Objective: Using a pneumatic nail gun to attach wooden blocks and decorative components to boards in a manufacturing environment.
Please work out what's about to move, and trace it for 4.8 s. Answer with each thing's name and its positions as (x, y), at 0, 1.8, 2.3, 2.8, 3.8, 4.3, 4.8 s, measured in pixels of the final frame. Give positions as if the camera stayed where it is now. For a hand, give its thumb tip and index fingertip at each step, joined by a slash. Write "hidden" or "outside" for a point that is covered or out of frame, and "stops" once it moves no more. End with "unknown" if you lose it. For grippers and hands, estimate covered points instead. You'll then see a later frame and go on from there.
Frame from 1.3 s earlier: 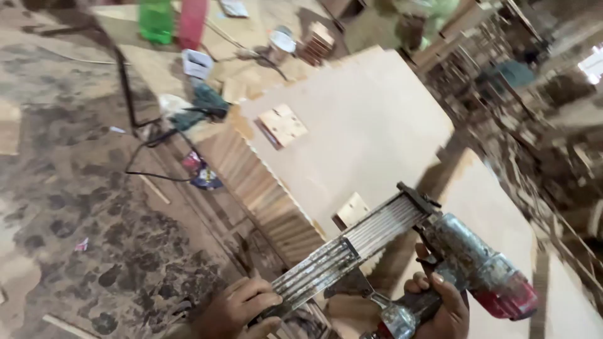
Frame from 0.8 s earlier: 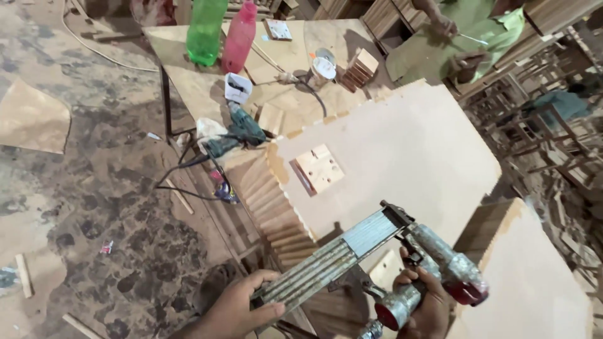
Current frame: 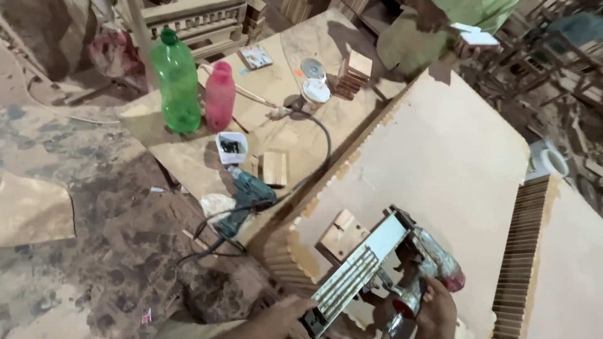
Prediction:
pneumatic nail gun with red cap: (388, 259) (418, 196) stops
short strip of nails: (244, 72) (244, 72) (244, 72) (235, 65) (348, 228) (376, 194) (374, 199)
left hand: (307, 302)/(309, 307) (232, 61)/(232, 62) (252, 91)/(244, 82) (237, 72)/(237, 69) (319, 203)/(338, 191) (276, 216)/(290, 212) (286, 215)/(301, 212)

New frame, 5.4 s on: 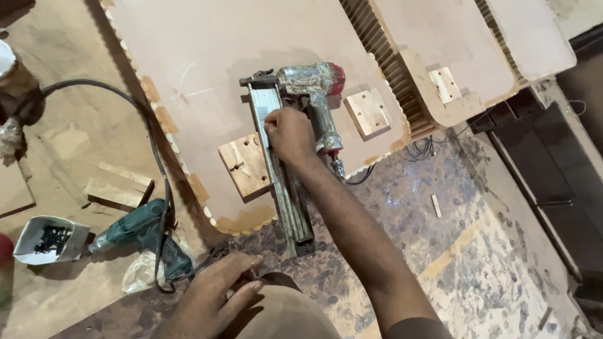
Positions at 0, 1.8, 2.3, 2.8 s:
left hand: (257, 288)/(255, 260) (401, 296)/(394, 292) (482, 206)/(481, 203) (434, 178)/(426, 177)
right hand: (265, 127)/(267, 123) (352, 324)/(355, 322) unknown

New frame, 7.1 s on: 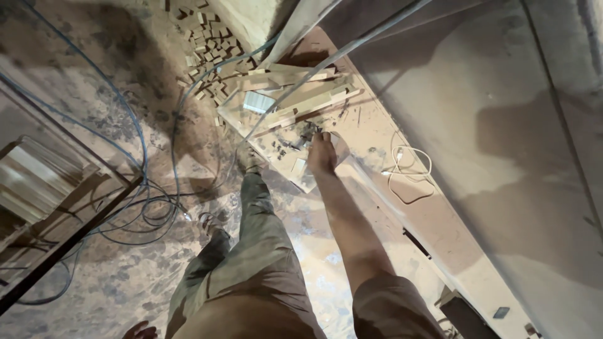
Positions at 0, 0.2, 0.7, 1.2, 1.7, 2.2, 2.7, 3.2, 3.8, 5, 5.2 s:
short strip of nails: hidden hidden (325, 151) (159, 231) outside outside outside hidden hidden hidden hidden
left hand: (138, 315)/(150, 310) (153, 307)/(149, 297) (156, 251)/(149, 243) (169, 293)/(158, 281) outside outside outside unknown
right hand: (310, 149)/(314, 140) (313, 136)/(316, 128) (331, 149)/(326, 143) (171, 232)/(167, 224) outside outside unknown

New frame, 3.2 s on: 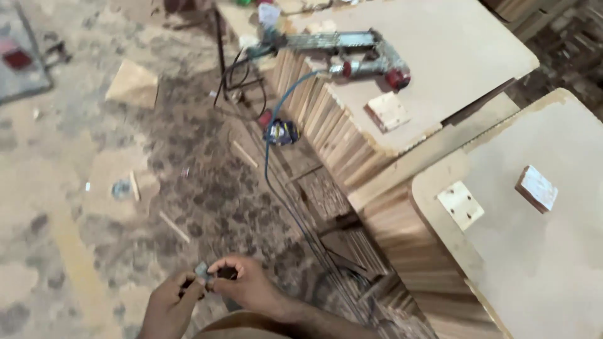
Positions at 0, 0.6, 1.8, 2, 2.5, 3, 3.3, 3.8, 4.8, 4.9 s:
pneumatic nail gun with red cap: (363, 55) (363, 55) (358, 64) (357, 64) (361, 64) (359, 64) (359, 69) (363, 76) (359, 82) (358, 81)
short strip of nails: (202, 272) (200, 156) (335, 79) (337, 85) (338, 86) (333, 77) (335, 77) (336, 83) (330, 83) (329, 81)
left hand: (198, 279)/(198, 286) (195, 163)/(195, 164) (269, 62)/(278, 65) (268, 63)/(278, 66) (267, 62)/(280, 69) (268, 63)/(279, 69) (268, 68)/(278, 73) (273, 74)/(288, 73) (267, 83)/(288, 86) (267, 82)/(288, 85)
right hand: (211, 283)/(209, 275) (197, 161)/(199, 158) (337, 79)/(337, 83) (338, 85)/(340, 89) (340, 85)/(345, 90) (336, 76)/(341, 80) (338, 76)/(344, 79) (341, 83)/(348, 84) (334, 82)/(340, 83) (334, 81)/(339, 82)

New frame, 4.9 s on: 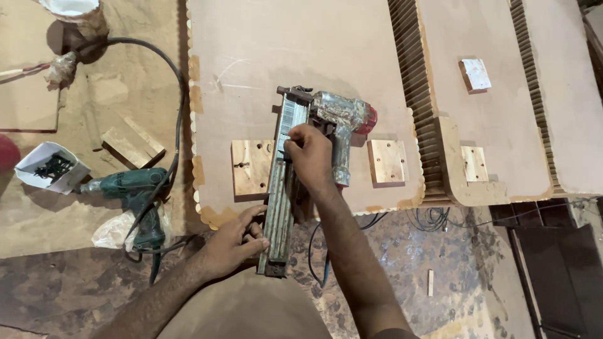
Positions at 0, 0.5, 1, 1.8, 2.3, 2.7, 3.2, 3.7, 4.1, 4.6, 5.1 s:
pneumatic nail gun with red cap: (313, 117) (312, 121) (313, 121) (309, 146) (311, 140) (311, 148) (294, 149) (299, 146) (296, 147) (298, 155) (303, 134)
left hand: (265, 244)/(268, 209) (265, 242)/(266, 206) (266, 244)/(270, 210) (247, 250)/(248, 205) (263, 195)/(264, 171) (259, 177)/(269, 167) (244, 161)/(289, 139) (244, 160)/(282, 155) (248, 161)/(279, 155) (236, 147)/(286, 145) (255, 185)/(256, 168)
right hand: (288, 142)/(291, 135) (286, 150)/(290, 141) (288, 145)/(290, 138) (293, 128)/(318, 92) (294, 117)/(314, 93) (307, 107)/(308, 108) (298, 106)/(298, 111) (276, 189)/(285, 136) (278, 191)/(275, 132) (359, 174)/(365, 166) (339, 137)/(332, 133)

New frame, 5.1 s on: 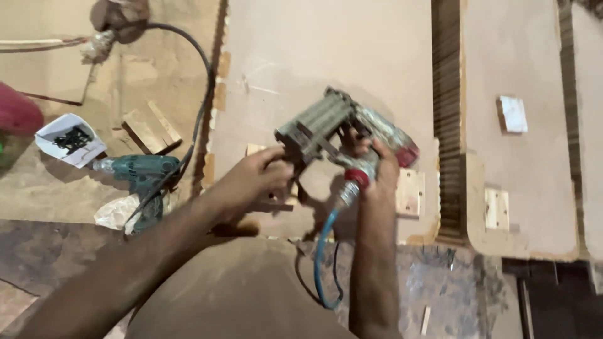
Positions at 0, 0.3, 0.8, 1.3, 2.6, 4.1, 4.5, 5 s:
pneumatic nail gun with red cap: (344, 130) (425, 159) (446, 224) outside (581, 315) (562, 226) (549, 204) (559, 231)
left hand: (289, 169)/(291, 153) (252, 208)/(266, 140) (248, 200)/(266, 137) (255, 187)/(267, 127) (463, 254)/(484, 211) (450, 250)/(466, 207) (457, 254)/(464, 213) (456, 254)/(462, 213)
right hand: (377, 141)/(371, 136) (439, 185)/(434, 164) (445, 267)/(456, 237) outside outside/(578, 330) (566, 251)/(558, 244) (558, 227)/(549, 216) (571, 262)/(560, 249)

